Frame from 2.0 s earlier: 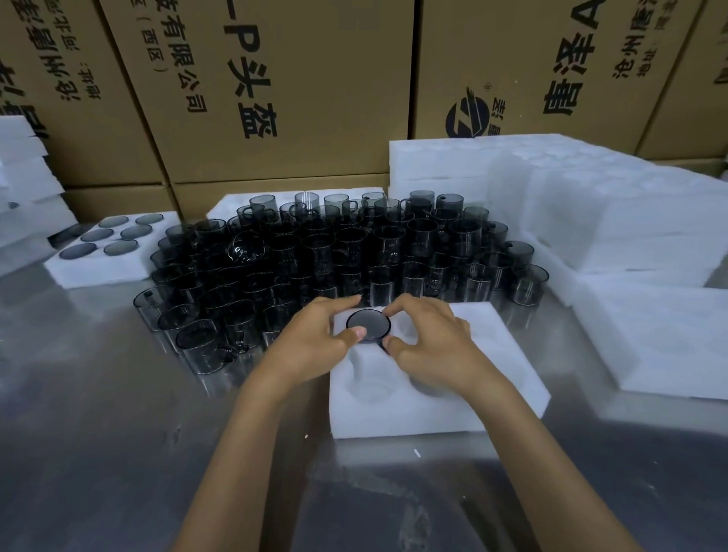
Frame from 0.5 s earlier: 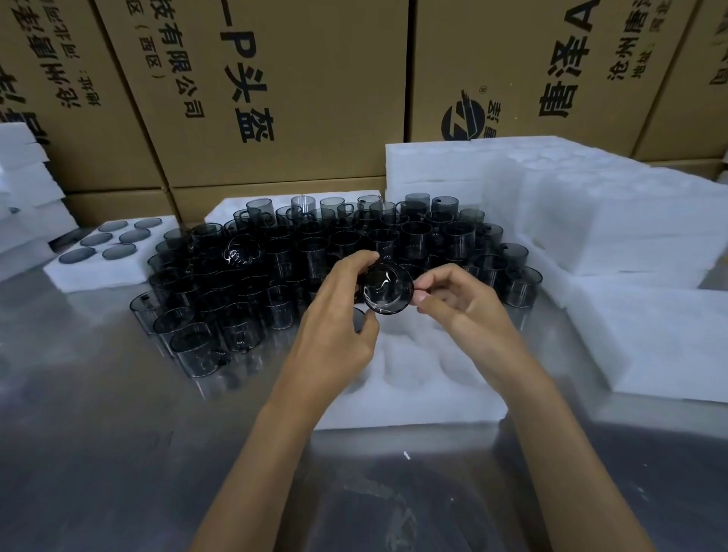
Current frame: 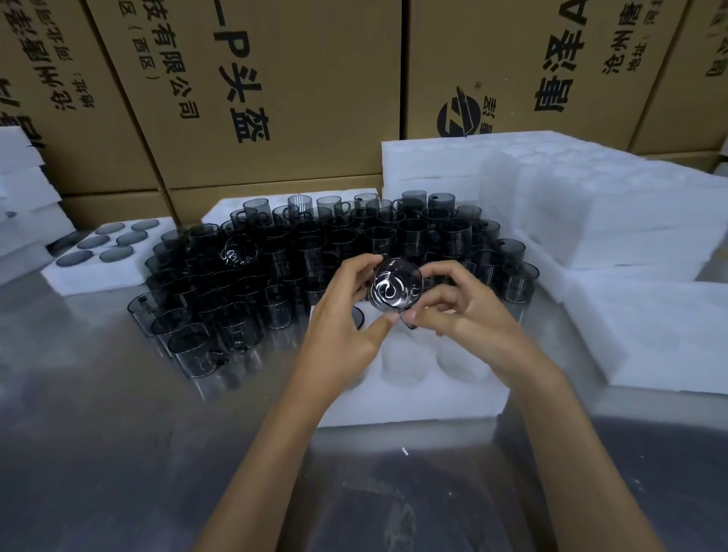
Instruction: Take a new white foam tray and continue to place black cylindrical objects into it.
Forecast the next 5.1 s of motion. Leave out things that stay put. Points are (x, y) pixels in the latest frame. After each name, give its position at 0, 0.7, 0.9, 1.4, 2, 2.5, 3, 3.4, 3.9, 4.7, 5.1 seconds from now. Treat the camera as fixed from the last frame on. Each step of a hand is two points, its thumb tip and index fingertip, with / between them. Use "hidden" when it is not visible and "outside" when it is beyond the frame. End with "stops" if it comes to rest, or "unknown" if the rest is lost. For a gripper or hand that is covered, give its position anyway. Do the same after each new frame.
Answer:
smoky black glass mug: (395, 286) (393, 307) (395, 311) (395, 318) (375, 323) stops
smoky black glass mug: hidden hidden hidden hidden hidden (323, 268) (417, 273) (428, 291) (422, 306) (421, 319) (421, 318)
left hand: (398, 316)/(383, 262) (400, 322)/(378, 285) (399, 325)/(378, 283) (384, 316)/(378, 295) (314, 279)/(317, 253) (314, 263)/(315, 259) (403, 296)/(406, 286) (418, 315)/(417, 261) (422, 320)/(399, 273) (413, 321)/(413, 303) (414, 322)/(413, 307)
right hand: (404, 315)/(412, 278) (415, 299)/(409, 276) (413, 302)/(406, 282) (408, 322)/(404, 302) (404, 316)/(396, 299) (412, 307)/(402, 299) (409, 307)/(423, 242) (428, 323)/(431, 259) (436, 306)/(424, 286) (441, 319)/(425, 300) (442, 318)/(426, 300)

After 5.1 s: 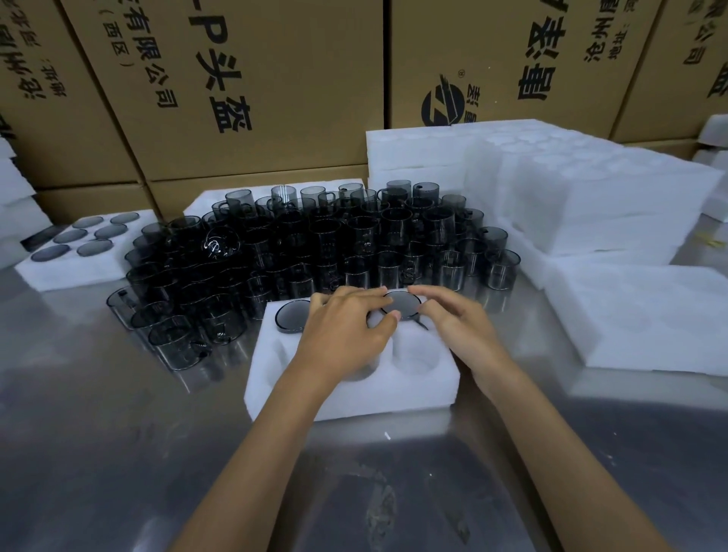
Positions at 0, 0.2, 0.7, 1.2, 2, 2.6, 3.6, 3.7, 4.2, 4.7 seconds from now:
smoky black glass mug: hidden hidden (372, 240) (406, 278) (412, 343) (416, 341) (412, 351) stops
smoky black glass mug: hidden hidden hidden hidden hidden hidden hidden hidden (315, 269) (373, 262)
left hand: (395, 309)/(395, 295) (385, 300)/(394, 289) (356, 288)/(366, 269) (409, 311)/(385, 239) (403, 294)/(406, 289) (400, 314)/(402, 315) (307, 273)/(318, 260) (303, 278)/(305, 266) (304, 266)/(308, 265) (362, 291)/(359, 254)
right hand: (423, 305)/(406, 288) (413, 261)/(402, 256) (382, 235)/(380, 239) (439, 252)/(422, 242) (417, 310)/(408, 315) (415, 315)/(411, 320) (451, 311)/(450, 307) (451, 315)/(445, 310) (440, 300)/(438, 288) (380, 271)/(375, 246)

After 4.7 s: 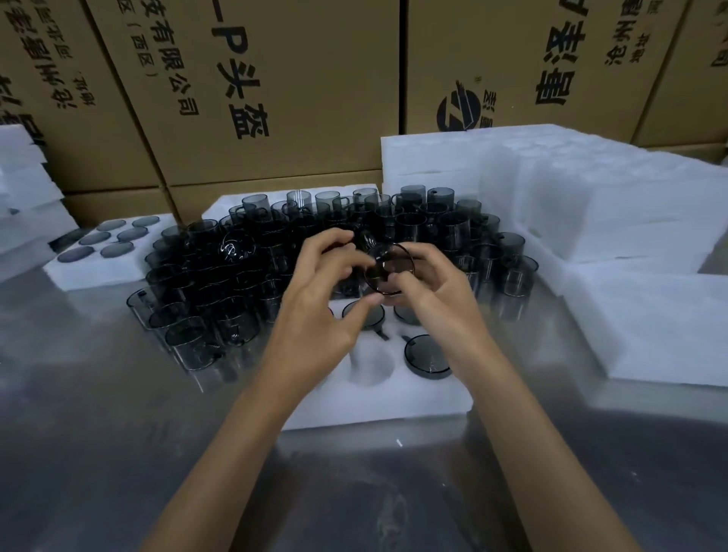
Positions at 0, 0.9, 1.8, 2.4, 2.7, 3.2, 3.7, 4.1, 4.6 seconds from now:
smoky black glass mug: (387, 267) (349, 357) (341, 371) stops
smoky black glass mug: hidden hidden hidden hidden (308, 272) (373, 285) (368, 293) (314, 343) (303, 356)
left hand: (376, 296)/(373, 259) (355, 370)/(354, 321) (276, 300)/(288, 287) (197, 320)/(192, 288) (280, 269)/(296, 244) (315, 270)/(332, 252) (338, 272)/(346, 280) (307, 293)/(286, 318) (307, 308)/(284, 333)
right hand: (394, 276)/(389, 251) (361, 318)/(367, 339) (364, 326)/(374, 305) (391, 292)/(389, 291) (388, 285)/(383, 275) (379, 289)/(389, 238) (334, 314)/(376, 269) (274, 377)/(314, 323) (275, 379)/(301, 344)

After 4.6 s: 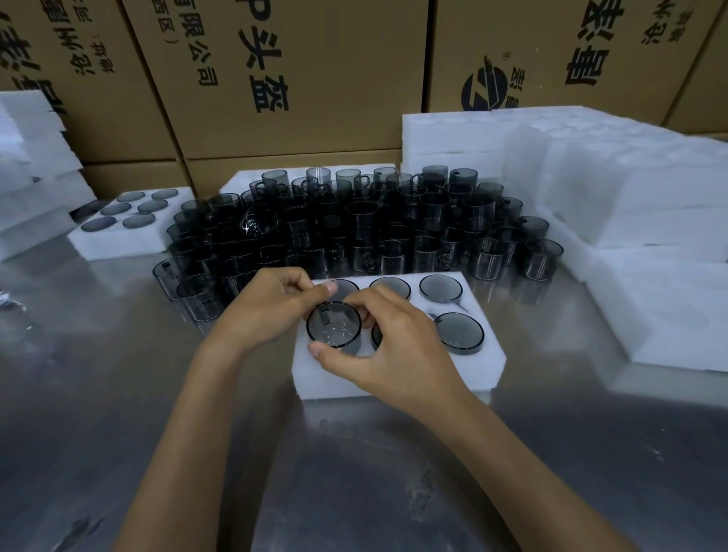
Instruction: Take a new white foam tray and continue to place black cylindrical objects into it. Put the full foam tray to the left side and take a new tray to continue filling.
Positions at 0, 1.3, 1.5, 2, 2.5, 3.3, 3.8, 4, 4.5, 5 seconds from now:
white foam tray: (397, 338) (397, 338) (397, 338) (397, 338) (404, 319) (254, 143) (142, 164) (116, 173) (120, 200) (115, 196)
smoky black glass mug: (341, 289) (341, 289) (341, 289) (341, 289) (348, 268) (196, 152) (107, 155) (81, 164) (85, 193) (79, 195)
smoky black glass mug: (390, 287) (390, 287) (390, 287) (390, 287) (402, 274) (224, 113) (125, 141) (99, 151) (98, 179) (92, 181)
smoky black glass mug: (440, 288) (440, 288) (440, 288) (440, 288) (452, 280) (247, 78) (139, 130) (114, 142) (110, 168) (104, 170)
smoky black glass mug: (460, 332) (460, 332) (460, 332) (460, 332) (471, 328) (294, 84) (180, 133) (154, 145) (148, 165) (144, 166)
smoky black glass mug: (378, 336) (378, 336) (378, 336) (378, 336) (410, 321) (272, 122) (170, 144) (143, 153) (140, 175) (136, 176)
smoky black glass mug: (334, 327) (334, 337) (334, 338) (334, 343) (347, 316) (246, 166) (157, 160) (130, 166) (132, 188) (128, 188)
left hand: (337, 281)/(314, 305) (335, 299)/(306, 308) (335, 300)/(308, 310) (335, 316)/(313, 325) (340, 278)/(316, 298) (232, 174)/(235, 178) (139, 157)/(107, 191) (111, 166)/(78, 207) (139, 207)/(88, 215) (259, 194)/(229, 186)
right hand: (312, 347)/(335, 314) (314, 356)/(332, 306) (330, 337)/(333, 317) (334, 338)/(335, 315) (473, 280)/(469, 302) (398, 281)/(385, 307) (369, 275)/(379, 303) (369, 277)/(381, 302) (367, 276)/(378, 302) (359, 290)/(368, 310)

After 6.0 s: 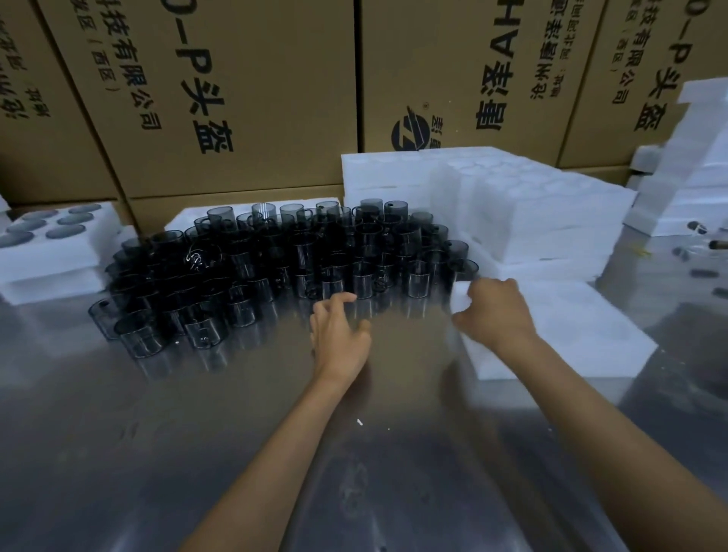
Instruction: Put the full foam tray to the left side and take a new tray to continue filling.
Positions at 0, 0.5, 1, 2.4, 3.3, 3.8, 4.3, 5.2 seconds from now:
white foam tray: (552, 327) (377, 350) (360, 357) (331, 346) stops
smoky black glass mug: hidden hidden (334, 277) (283, 271) (281, 303) (286, 310) (276, 307) (276, 307)
smoky black glass mug: hidden hidden hidden hidden (354, 273) (354, 273) (360, 279) (320, 273)
left hand: (359, 321)/(355, 297) (302, 301)/(308, 292) (296, 309)/(296, 299) (319, 311)/(302, 271) (294, 314)/(304, 292) (301, 323)/(307, 302) (287, 321)/(306, 305) (324, 299)/(304, 250)
right hand: (467, 310)/(477, 312) (295, 332)/(295, 335) (345, 271)/(334, 269) (325, 305)/(325, 260) (316, 316)/(315, 298) (318, 324)/(318, 309) (370, 285)/(363, 270) (328, 301)/(336, 247)

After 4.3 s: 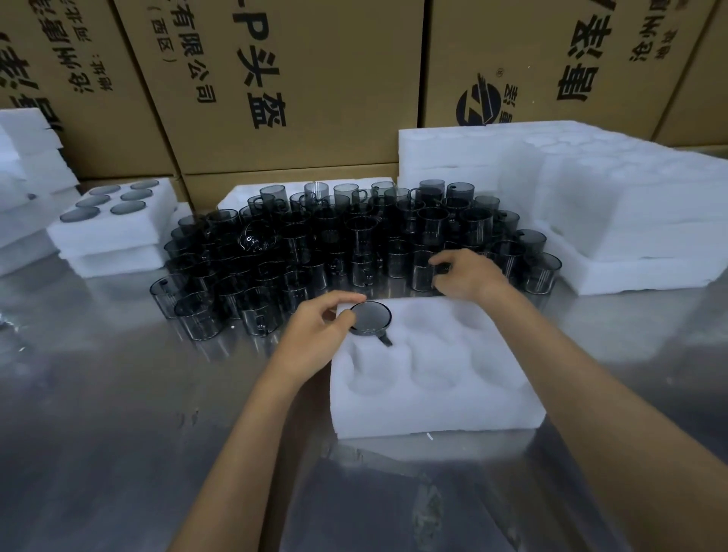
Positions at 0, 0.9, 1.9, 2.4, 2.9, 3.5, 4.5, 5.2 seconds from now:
smoky black glass mug: (425, 271) (397, 266) (412, 308) (407, 320) (415, 315) stops
smoky black glass mug: hidden hidden (493, 271) (493, 271) (493, 271) (504, 287) (469, 278) (464, 298)
left hand: (348, 314)/(369, 298) (396, 295)/(376, 238) (406, 321)/(394, 270) (398, 318)/(384, 287) (390, 312)/(384, 291) (375, 305)/(373, 289) (460, 298)/(455, 260) (469, 320)/(439, 284)
right hand: (437, 278)/(427, 260) (401, 298)/(417, 237) (427, 298)/(421, 284) (416, 314)/(407, 299) (484, 283)/(475, 264) (487, 299)/(508, 290) (474, 299)/(467, 247) (471, 293)/(450, 273)

